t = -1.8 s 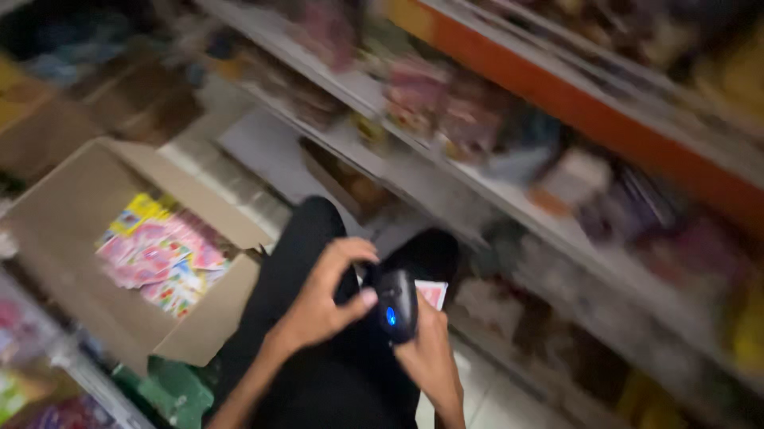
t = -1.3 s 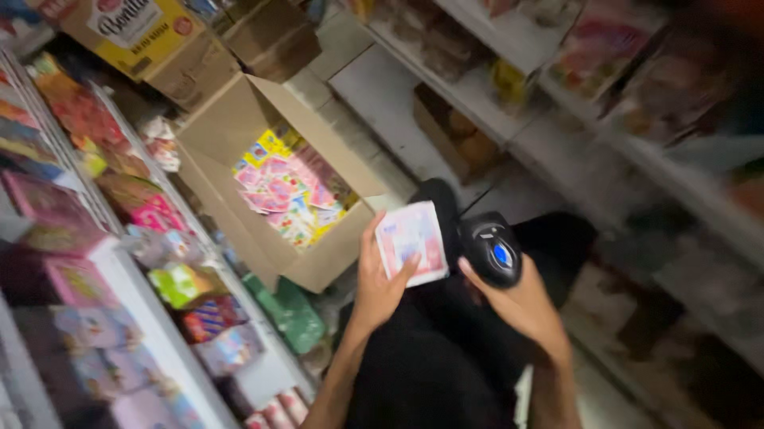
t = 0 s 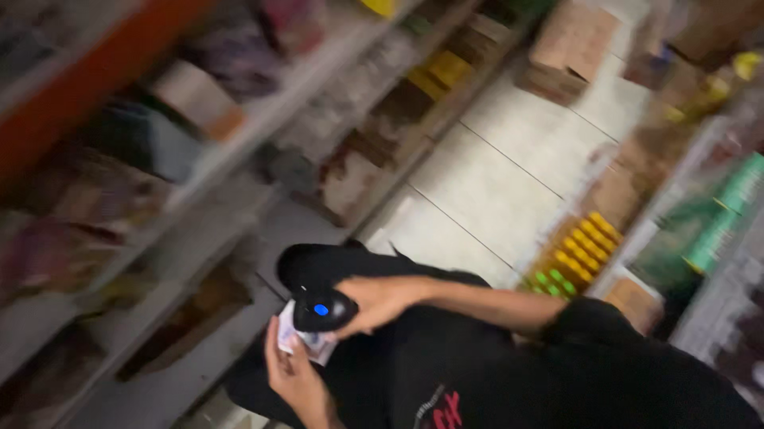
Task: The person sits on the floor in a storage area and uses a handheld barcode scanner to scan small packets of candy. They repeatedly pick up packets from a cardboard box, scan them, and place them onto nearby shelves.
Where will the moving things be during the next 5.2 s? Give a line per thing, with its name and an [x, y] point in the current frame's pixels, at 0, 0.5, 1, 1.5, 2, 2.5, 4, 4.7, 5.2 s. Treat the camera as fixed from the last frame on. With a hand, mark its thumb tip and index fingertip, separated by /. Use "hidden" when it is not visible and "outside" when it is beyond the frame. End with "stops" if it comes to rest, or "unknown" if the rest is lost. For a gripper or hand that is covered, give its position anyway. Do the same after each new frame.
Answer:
black handheld barcode scanner: [323, 310] [338, 329] [329, 330] [313, 304] [211, 283] [212, 193] [225, 203] [295, 294] outside
pink Nutrijell packet: [301, 336] [272, 350] [263, 359] [271, 360] [190, 354] [2, 290] [46, 253] hidden hidden
left hand: [294, 342]/[279, 325] [290, 352]/[250, 342] [285, 362]/[228, 360] [291, 371]/[233, 363] [234, 395]/[191, 381] [23, 323]/outside [87, 254]/[90, 255] outside outside
right hand: [335, 348]/[342, 338] [340, 364]/[355, 351] [332, 366]/[335, 354] [311, 345]/[304, 324] [222, 330]/[207, 302] [232, 199]/[202, 174] [212, 202]/[216, 185] [302, 318]/[297, 318] outside

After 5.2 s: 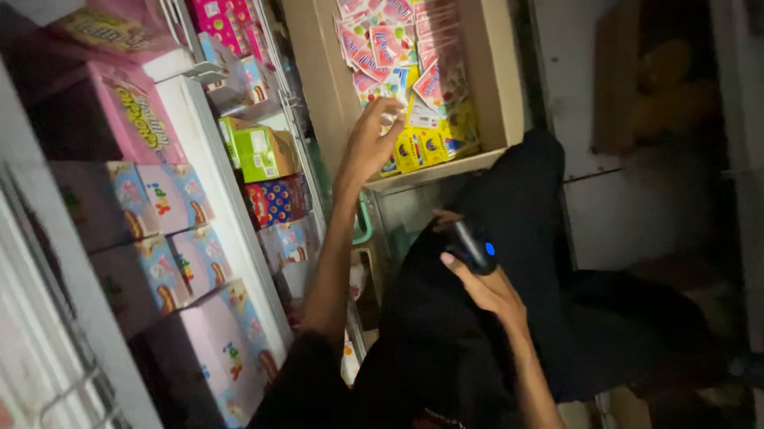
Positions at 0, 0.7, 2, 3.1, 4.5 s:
black handheld barcode scanner: [473, 245] [528, 226] [647, 336] outside outside
pink Nutrijell packet: hidden [434, 76] [563, 292] [646, 373] outside
left hand: [401, 120]/[399, 111] [435, 91]/[441, 49] [548, 271]/[579, 193] [633, 360]/[649, 302] outside
right hand: [444, 258]/[451, 239] [501, 227]/[481, 200] [582, 320]/[599, 321] [667, 411]/[676, 415] outside

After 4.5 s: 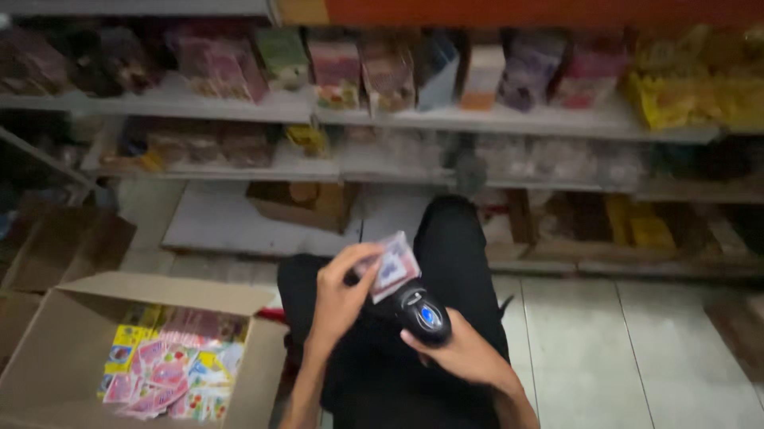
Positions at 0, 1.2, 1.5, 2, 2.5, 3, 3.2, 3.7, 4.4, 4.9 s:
black handheld barcode scanner: [423, 316] [454, 247] [472, 224] [440, 158] [447, 121] [438, 111] [420, 115] [345, 220] [309, 338] [341, 317]
pink Nutrijell packet: [389, 266] [383, 249] [372, 243] [405, 154] [371, 63] [349, 56] hidden hidden hidden hidden
left hand: [375, 271]/[374, 253] [365, 243]/[368, 234] [371, 250]/[365, 236] [427, 184]/[419, 141] [349, 88]/[360, 63] [343, 69]/[343, 47] [356, 112]/[346, 88] [273, 295]/[249, 291] [227, 371]/[194, 374] [228, 378]/[211, 367]
right hand: [404, 337]/[414, 336] [433, 260]/[441, 263] [449, 236]/[452, 240] [415, 174]/[419, 172] [423, 125]/[413, 129] [415, 113]/[409, 116] [394, 117]/[386, 122] [329, 244]/[330, 248] [306, 367]/[310, 363] [341, 343]/[344, 335]

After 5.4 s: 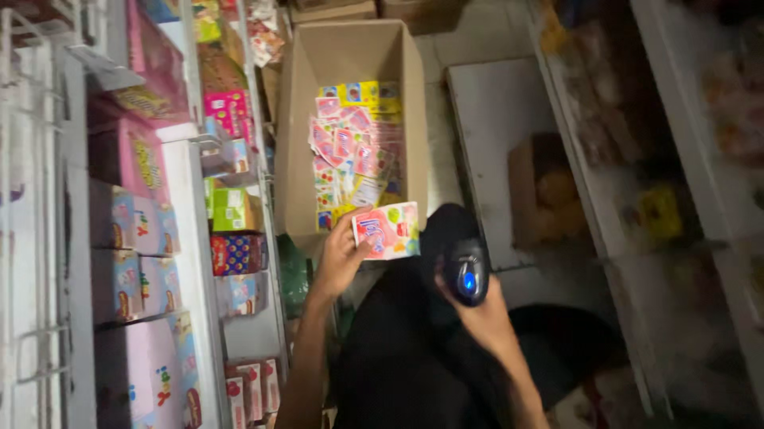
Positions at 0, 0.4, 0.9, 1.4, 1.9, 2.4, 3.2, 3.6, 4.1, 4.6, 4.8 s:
black handheld barcode scanner: [466, 273] [596, 349] outside outside [617, 400] outside outside [666, 419] [702, 421] outside outside
pink Nutrijell packet: [386, 231] [523, 330] outside [635, 392] outside outside [647, 403] [620, 353] [692, 374] outside outside
left hand: [374, 241]/[372, 210] [508, 334]/[519, 291] outside/[675, 426] outside/[631, 338] [566, 379]/[572, 307] outside [631, 414]/[666, 382] [616, 373]/[623, 322] [681, 416]/[738, 369] [728, 357]/[763, 365] outside
right hand: [438, 280]/[441, 266] [555, 343]/[561, 332] outside [667, 414]/[679, 413] [609, 405]/[626, 395] outside outside [643, 410]/[651, 403] [662, 396]/[670, 395] [691, 419]/[699, 411] [694, 415]/[701, 406]

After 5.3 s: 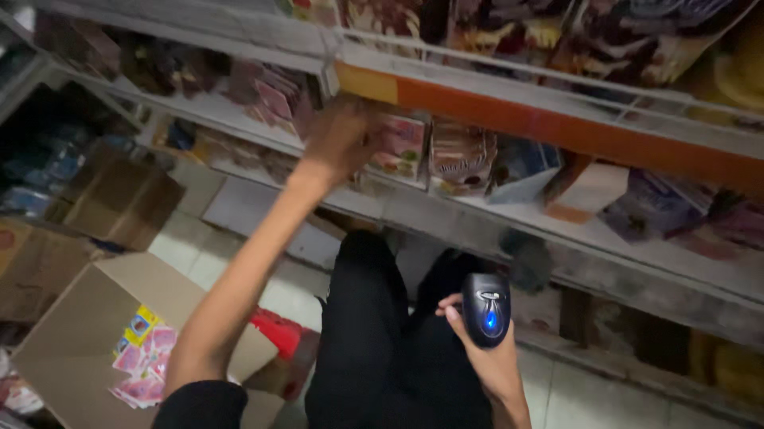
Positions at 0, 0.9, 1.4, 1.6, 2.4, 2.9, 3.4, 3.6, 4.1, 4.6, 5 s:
black handheld barcode scanner: [486, 310] [422, 303] [343, 356] [317, 407] [346, 391] [378, 391] [511, 416] outside [477, 412] [458, 410] [454, 421]
left hand: [386, 142]/[386, 129] [336, 209]/[334, 196] [210, 390]/[192, 393] [211, 410]/[186, 415] [241, 382]/[222, 375] [353, 335]/[350, 325] [400, 309]/[406, 297] [398, 339]/[409, 331] [427, 337]/[437, 328] [430, 327]/[438, 318] [412, 311]/[418, 302]
right hand: [446, 309]/[448, 303] [382, 313]/[387, 308] [319, 389]/[323, 378] outside [328, 422]/[333, 409] [357, 407]/[363, 399] [463, 408]/[476, 408] [483, 411]/[497, 414] [442, 403]/[453, 403] [429, 404]/[441, 406] [410, 421]/[423, 421]

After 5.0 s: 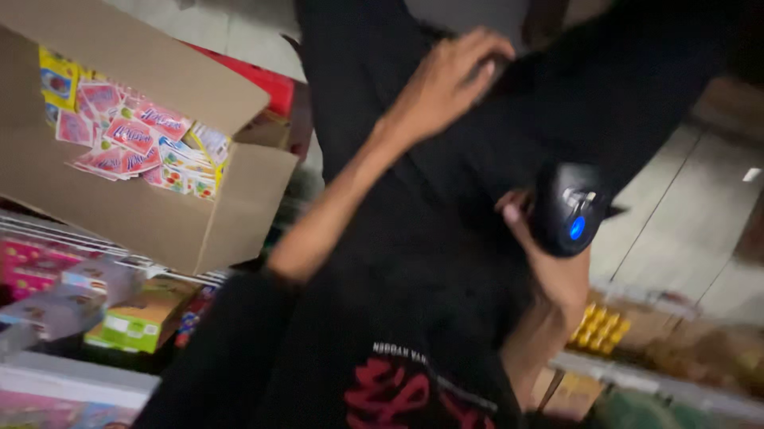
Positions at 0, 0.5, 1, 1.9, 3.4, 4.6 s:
black handheld barcode scanner: [566, 210] [430, 254] [342, 254] [322, 213] [710, 266] [586, 170]
pink Nutrijell packet: hidden hidden hidden hidden [604, 268] [600, 121]
left hand: [490, 72]/[503, 56] [294, 187]/[242, 145] [306, 180]/[292, 143] [203, 134]/[171, 101] [579, 244]/[574, 184] [525, 197]/[542, 138]
right hand: [501, 213]/[518, 212] [400, 287]/[392, 265] [320, 294]/[316, 283] [284, 241]/[294, 233] [653, 273]/[662, 258] [555, 195]/[579, 160]

